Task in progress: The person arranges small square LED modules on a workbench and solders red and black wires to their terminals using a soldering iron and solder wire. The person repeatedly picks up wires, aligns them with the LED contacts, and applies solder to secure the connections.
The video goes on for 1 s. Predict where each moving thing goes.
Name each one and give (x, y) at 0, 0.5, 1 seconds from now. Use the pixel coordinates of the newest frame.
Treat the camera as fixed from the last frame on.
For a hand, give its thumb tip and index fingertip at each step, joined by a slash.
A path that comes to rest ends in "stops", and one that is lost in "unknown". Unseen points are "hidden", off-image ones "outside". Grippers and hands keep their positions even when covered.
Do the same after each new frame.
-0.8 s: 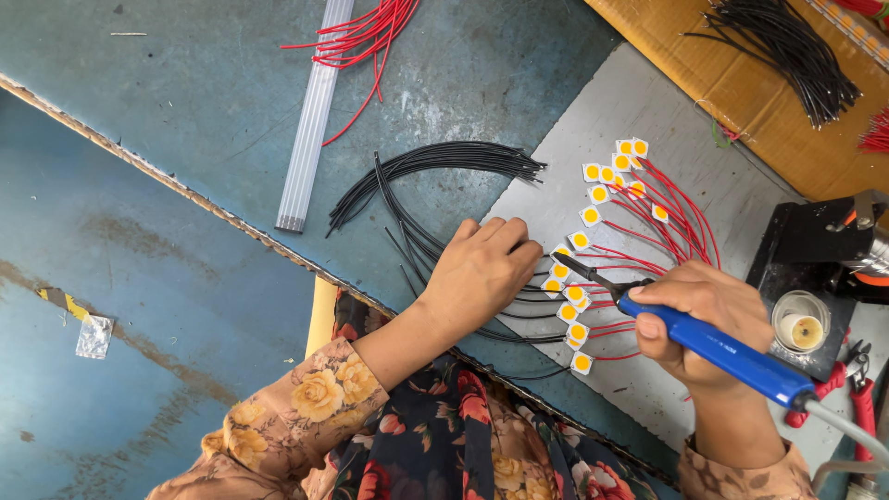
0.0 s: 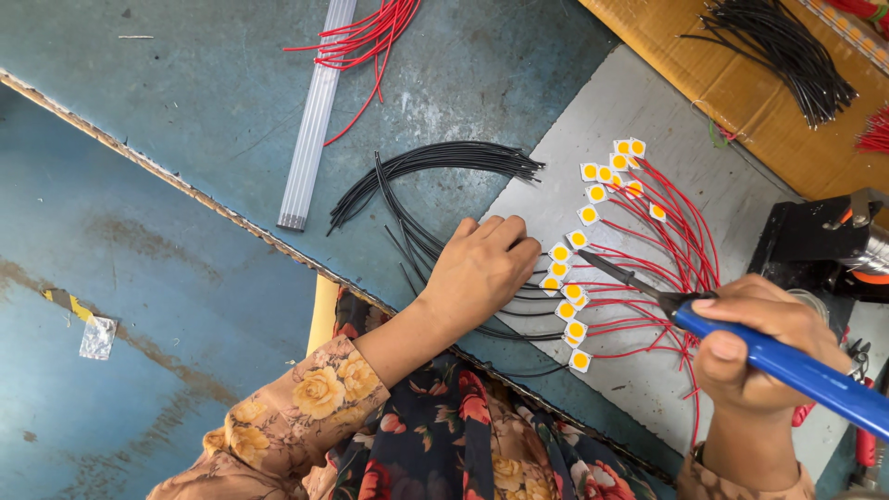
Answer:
blue soldering iron: (750, 344) (805, 357) (827, 369)
left hand: (530, 260)/(524, 258) (539, 266)/(532, 252) (556, 223)/(566, 212)
right hand: (718, 342)/(728, 298) (845, 376)/(807, 345) (881, 394)/(833, 364)

